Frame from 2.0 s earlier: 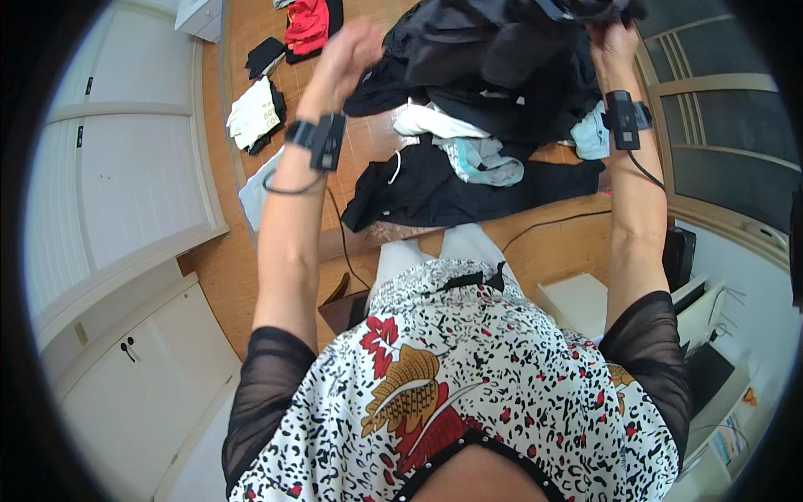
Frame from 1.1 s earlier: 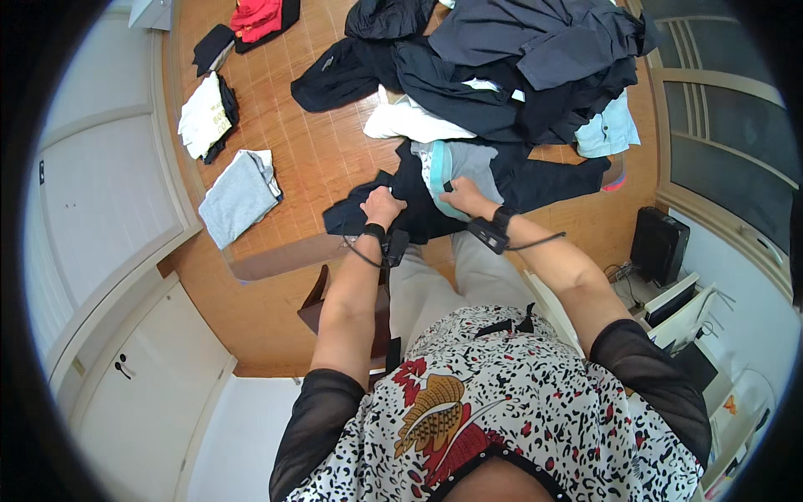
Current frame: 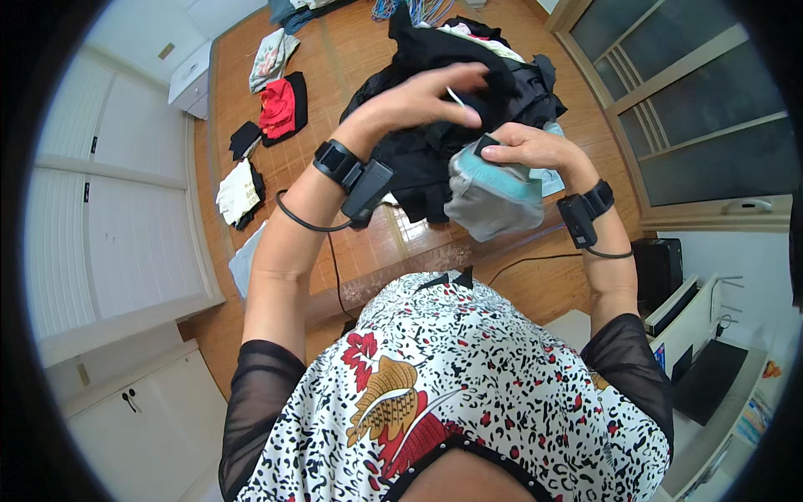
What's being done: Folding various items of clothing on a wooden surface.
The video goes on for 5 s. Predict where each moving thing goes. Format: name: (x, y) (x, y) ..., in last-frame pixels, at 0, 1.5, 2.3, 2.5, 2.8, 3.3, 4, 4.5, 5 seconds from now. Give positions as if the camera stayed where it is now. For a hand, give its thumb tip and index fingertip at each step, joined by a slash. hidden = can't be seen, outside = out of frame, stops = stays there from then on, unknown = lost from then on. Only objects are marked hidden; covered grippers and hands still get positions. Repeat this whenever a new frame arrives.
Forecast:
gray boxer briefs with teal waistband: (494, 191) (361, 214) (349, 183) (355, 181) (360, 194) (355, 206) (281, 281) (303, 285) (315, 269)
black pants with white drawstring: (439, 94) (418, 105) stops
left hand: (472, 119)/(481, 71) (323, 164)/(348, 152) (350, 193)/(341, 171) (331, 187)/(323, 170) (305, 203)/(299, 206) (317, 217)/(305, 214) (305, 250)/(302, 236) (265, 269)/(256, 260) (250, 253)/(242, 251)
right hand: (481, 156)/(482, 168) (402, 155)/(416, 170) (437, 141)/(429, 134) (450, 132)/(438, 130) (426, 146)/(429, 132) (448, 138)/(442, 132) (334, 239)/(309, 214) (382, 277)/(385, 260) (412, 230)/(426, 211)

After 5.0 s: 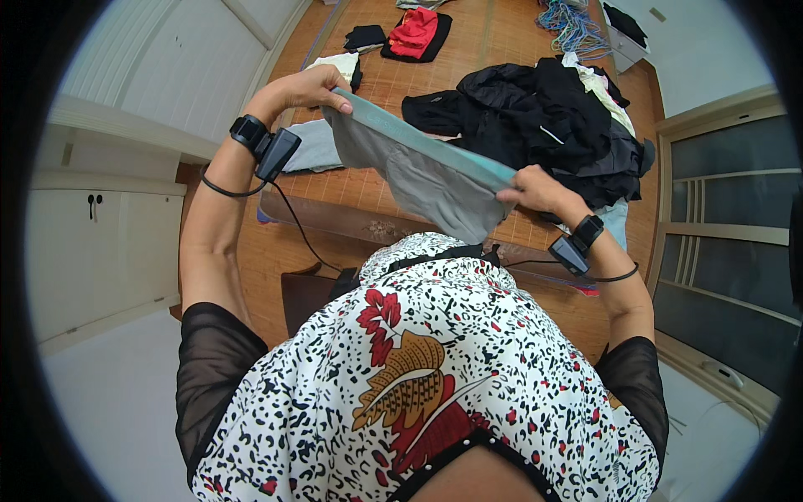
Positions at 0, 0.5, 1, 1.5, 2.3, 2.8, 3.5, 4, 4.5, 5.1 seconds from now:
gray boxer briefs with teal waistband: (424, 167) (437, 117) (451, 114) (452, 116) (451, 117) (451, 113) (466, 123) (456, 143) (446, 152) (391, 197)
left hand: (348, 116)/(336, 111) (339, 93)/(335, 87) (347, 79)/(340, 78) (344, 66)/(342, 62) (344, 62)/(349, 59) (344, 73)/(338, 71) (408, 78)/(406, 83) (460, 114)/(470, 72) (407, 135)/(413, 123) (365, 170)/(367, 161)
right hand: (499, 200)/(516, 193) (536, 135)/(541, 132) (551, 133)/(558, 118) (542, 115)/(542, 104) (537, 142)/(541, 134) (554, 128)/(563, 132) (531, 104)/(530, 107) (469, 126)/(476, 120) (477, 142)/(472, 123) (426, 173)/(423, 174)

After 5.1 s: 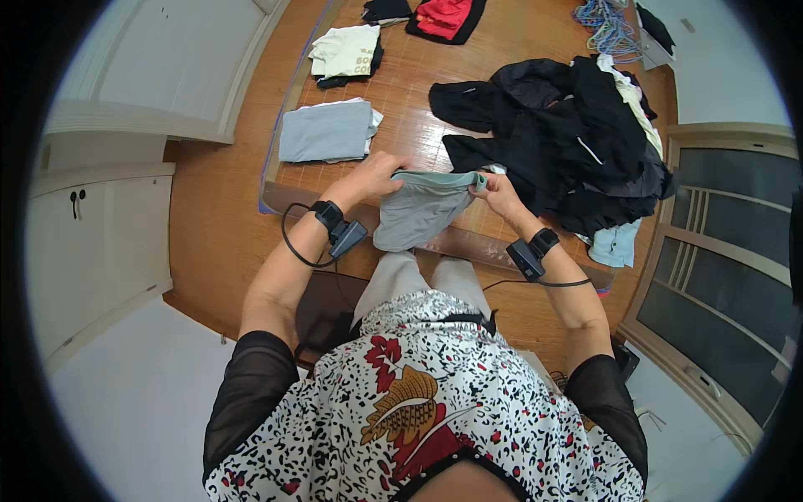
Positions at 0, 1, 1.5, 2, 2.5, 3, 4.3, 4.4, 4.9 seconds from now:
gray boxer briefs with teal waistband: (422, 205) (413, 188) (409, 177) (423, 182) stops
folded light blue-gray garment: (325, 132) (325, 132) (325, 132) (330, 96) (316, 86) (310, 93) (274, 107) (275, 108) (283, 115)
left hand: (401, 181)/(403, 170) (388, 196)/(388, 186) (351, 158)/(345, 140) (348, 138)/(337, 136) (323, 133)/(325, 115) (324, 129)/(325, 122) (309, 160)/(307, 157) (309, 160)/(308, 157) (305, 169)/(309, 157)
right hand: (467, 186)/(463, 187) (446, 199)/(441, 195) (414, 173)/(413, 160) (355, 138)/(371, 128) (361, 142)/(361, 132) (378, 134)/(375, 124) (338, 129)/(330, 127) (338, 126)/(330, 122) (408, 160)/(417, 142)

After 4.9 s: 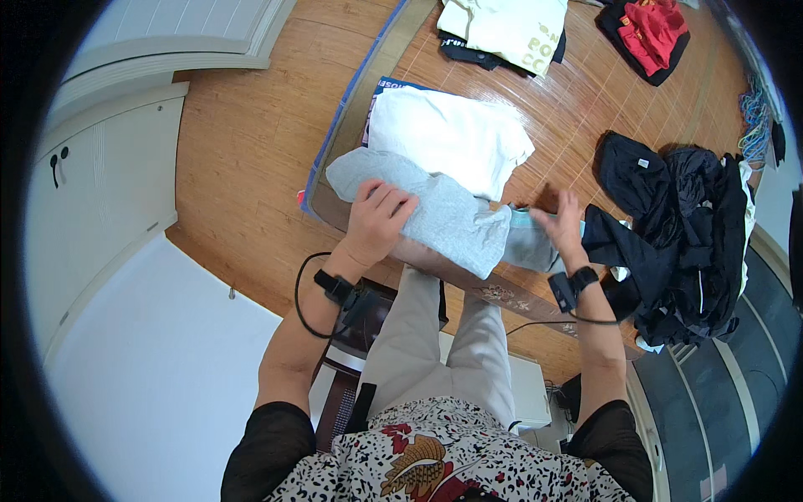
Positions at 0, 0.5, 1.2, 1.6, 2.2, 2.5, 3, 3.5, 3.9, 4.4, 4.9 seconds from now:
gray boxer briefs with teal waistband: (532, 240) (525, 237) (423, 151) (440, 145) stops
folded light blue-gray garment: (423, 210) (405, 249) (396, 264) (403, 255) (504, 250) (526, 268) (595, 115) (582, 95) (605, 96) stops
dark navy quilted jacket: (691, 178) (691, 178) (691, 178) (691, 178) (691, 178) (691, 178) (691, 178) (691, 178) (691, 178) (697, 214) (680, 360)
left hand: (399, 214)/(413, 200) (378, 257)/(391, 242) (382, 274)/(395, 262) (383, 267)/(396, 255) (473, 275)/(472, 249) (499, 268)/(488, 233) (548, 130)/(535, 88) (531, 151)/(560, 125) (539, 129)/(569, 103) (538, 236)/(568, 206) (661, 285)/(655, 273)
right hand: (533, 209)/(551, 188) (525, 242)/(529, 221) (431, 141)/(436, 95) (441, 167)/(422, 132) (545, 236)/(507, 234) (570, 263)/(532, 253) (595, 158)/(589, 142) (569, 134)/(568, 125) (645, 191)/(652, 187) (661, 220)/(664, 225) (631, 384)/(642, 355)

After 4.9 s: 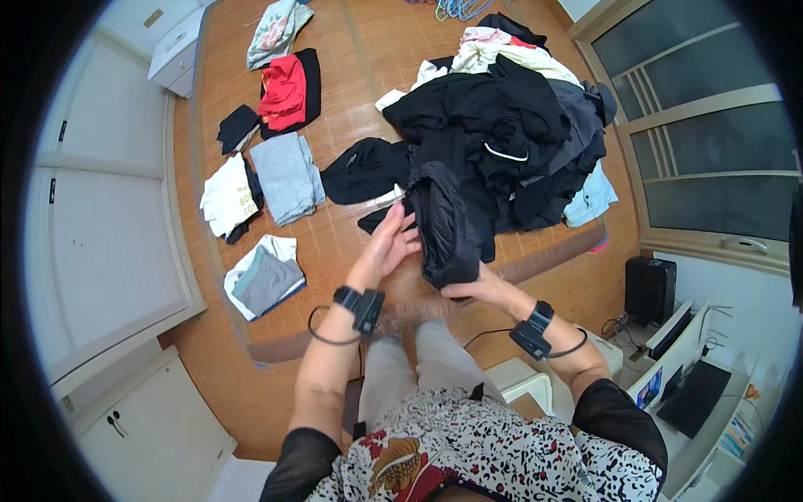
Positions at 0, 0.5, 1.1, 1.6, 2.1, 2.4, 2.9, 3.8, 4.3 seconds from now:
black pants with white drawstring: (496, 123) (496, 123) (496, 123) (492, 166) (542, 138) (579, 146) (603, 156) (552, 80) outside
dark navy quilted jacket: (444, 223) (473, 296) (451, 245) (449, 242) (438, 154) (480, 152) (499, 236) stops
left hand: (395, 208)/(408, 201) (440, 222)/(445, 203) (412, 256)/(406, 253) (441, 198)/(441, 205) (428, 130)/(423, 131) (489, 118)/(461, 83) (587, 78)/(584, 58) unknown
right hand: (441, 289)/(435, 259) (471, 388)/(451, 334) (534, 197)/(535, 208) (524, 154)/(518, 170) (558, 120)/(565, 142) (594, 97)/(609, 121) (685, 95)/(698, 103) (595, 47)/(581, 28) unknown

